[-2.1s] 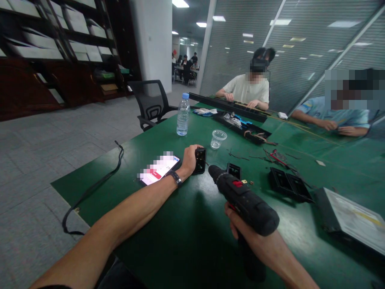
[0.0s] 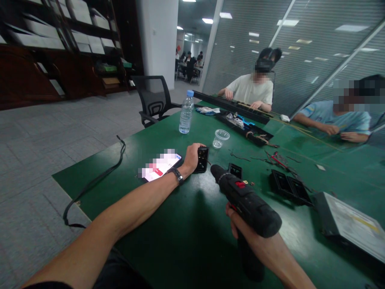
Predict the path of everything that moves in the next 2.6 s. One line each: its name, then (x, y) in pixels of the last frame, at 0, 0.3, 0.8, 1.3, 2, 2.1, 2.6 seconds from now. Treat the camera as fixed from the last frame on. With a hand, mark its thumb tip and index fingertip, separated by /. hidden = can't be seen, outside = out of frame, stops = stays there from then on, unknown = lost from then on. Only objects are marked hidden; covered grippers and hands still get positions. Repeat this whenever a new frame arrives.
right hand: (228, 207)/(229, 216) (227, 206)/(230, 215) (228, 207)/(230, 216) (227, 207)/(231, 216) (228, 207)/(233, 223) (227, 207)/(231, 219) (226, 207)/(232, 219)

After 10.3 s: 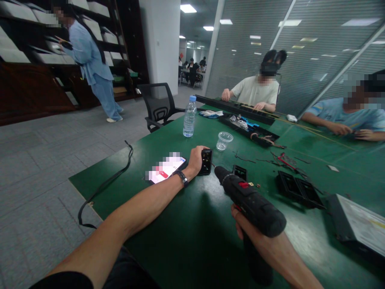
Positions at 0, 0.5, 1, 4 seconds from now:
black cordless drill: (252, 207) (252, 207) (252, 208) (244, 203)
small black socket block with brass contacts: (206, 161) (206, 161) (206, 161) (214, 161)
right hand: (231, 208)/(229, 206) (231, 209)/(238, 223) (232, 209)/(236, 223) (232, 217)/(228, 179)

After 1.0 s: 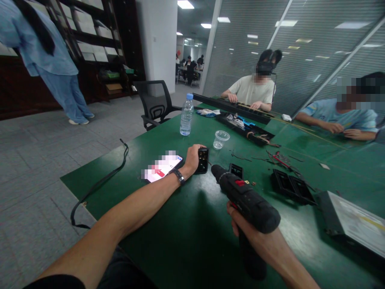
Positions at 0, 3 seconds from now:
black cordless drill: (248, 206) (239, 200)
right hand: (228, 207)/(232, 220) (228, 215)/(225, 177)

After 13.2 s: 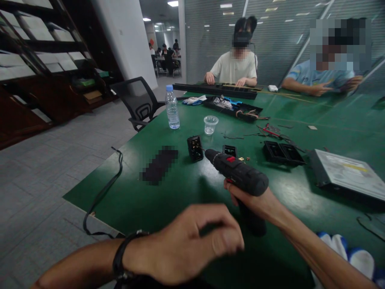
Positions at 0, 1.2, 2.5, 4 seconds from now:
right hand: (224, 187)/(230, 190) (225, 187)/(228, 191) (226, 190)/(220, 173) (224, 188)/(232, 192)

